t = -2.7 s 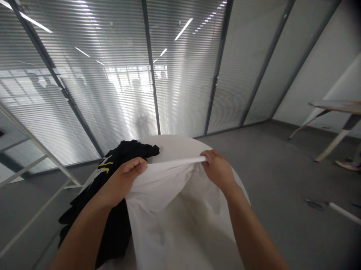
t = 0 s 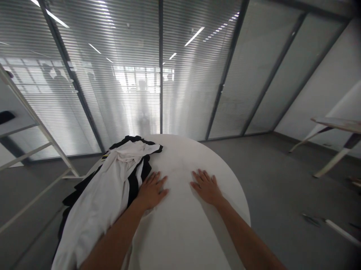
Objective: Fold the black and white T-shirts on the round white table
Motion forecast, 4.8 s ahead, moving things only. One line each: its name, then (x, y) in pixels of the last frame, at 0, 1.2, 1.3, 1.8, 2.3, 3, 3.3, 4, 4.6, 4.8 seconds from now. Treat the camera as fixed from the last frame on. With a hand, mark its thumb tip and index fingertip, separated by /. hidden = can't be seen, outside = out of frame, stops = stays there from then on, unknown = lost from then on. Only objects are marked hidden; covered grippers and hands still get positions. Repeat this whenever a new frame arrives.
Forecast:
white T-shirt: (104, 197) (104, 197) (104, 197) (104, 197) (104, 197) (104, 197) (105, 187) (122, 186) (161, 159) (161, 171)

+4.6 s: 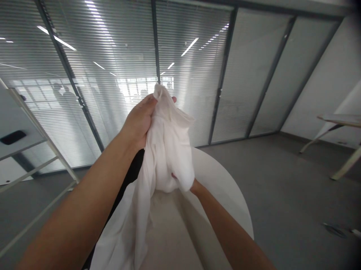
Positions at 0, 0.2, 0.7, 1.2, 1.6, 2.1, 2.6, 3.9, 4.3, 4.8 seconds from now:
white T-shirt: (155, 173) (154, 186) (170, 220) (164, 217) (162, 221) (167, 232) (178, 194) (175, 213) (176, 213) (178, 214)
left hand: (160, 94)/(165, 99) (135, 101)/(138, 103) (139, 160)/(143, 159) (133, 161)/(126, 164) (116, 158)/(117, 160) (107, 219)/(106, 217) unknown
right hand: (174, 174)/(173, 172) (200, 160)/(197, 163) (227, 166)/(223, 168) (208, 157)/(211, 160) (213, 179)/(213, 179) (231, 184)/(225, 185) (246, 96)/(232, 103) (199, 204)/(196, 191) (212, 236)/(208, 228) outside/(211, 255)

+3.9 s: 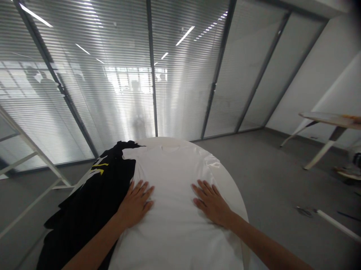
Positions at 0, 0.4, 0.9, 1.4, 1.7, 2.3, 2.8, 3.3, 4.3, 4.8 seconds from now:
white T-shirt: (172, 210) (173, 210) (175, 211) (174, 204) (174, 204) (174, 204) (174, 204) (174, 204) (168, 197) (168, 196)
right hand: (196, 200)/(193, 186) (212, 233)/(207, 224) outside/(211, 252) (188, 198)/(184, 195) (172, 169)/(173, 161) stops

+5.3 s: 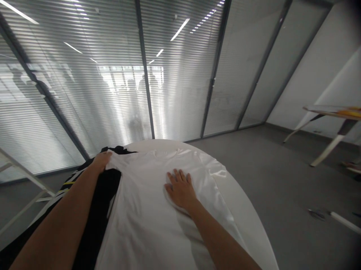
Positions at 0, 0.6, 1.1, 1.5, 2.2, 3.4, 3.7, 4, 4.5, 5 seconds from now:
white T-shirt: (163, 218) (165, 215) (167, 215) (167, 216) (167, 216) (167, 216) (167, 216) (170, 210) (172, 213) (172, 213)

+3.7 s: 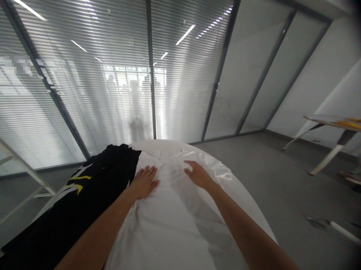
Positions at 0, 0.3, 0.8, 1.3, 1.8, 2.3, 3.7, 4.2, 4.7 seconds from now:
right hand: (187, 169)/(185, 162) (220, 160)/(224, 159) (221, 163)/(221, 162) (222, 163)/(222, 165) (223, 159)/(223, 158) (221, 157)/(222, 156) (189, 165)/(189, 164) (186, 167)/(189, 164) (194, 155)/(192, 159)

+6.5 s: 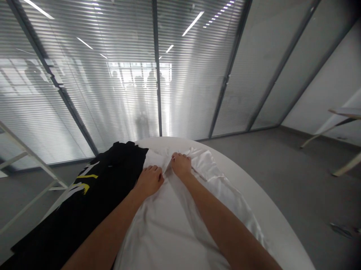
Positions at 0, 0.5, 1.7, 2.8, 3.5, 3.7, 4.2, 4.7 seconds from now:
white T-shirt: (180, 214) (182, 215) (184, 219) (195, 209) (191, 214) (184, 216) (161, 221) (158, 221)
left hand: (161, 176)/(161, 177) (158, 174)/(158, 164) (160, 178)/(157, 165) (193, 140)/(192, 146) (187, 148)/(187, 150) (182, 147)/(180, 151) (156, 143)/(155, 144) (145, 154)/(145, 150)
right hand: (174, 157)/(174, 157) (167, 166)/(165, 159) (215, 165)/(215, 165) (203, 164)/(198, 154) (202, 178)/(196, 166) (202, 179)/(196, 169) (170, 201)/(164, 188) (173, 226)/(173, 211)

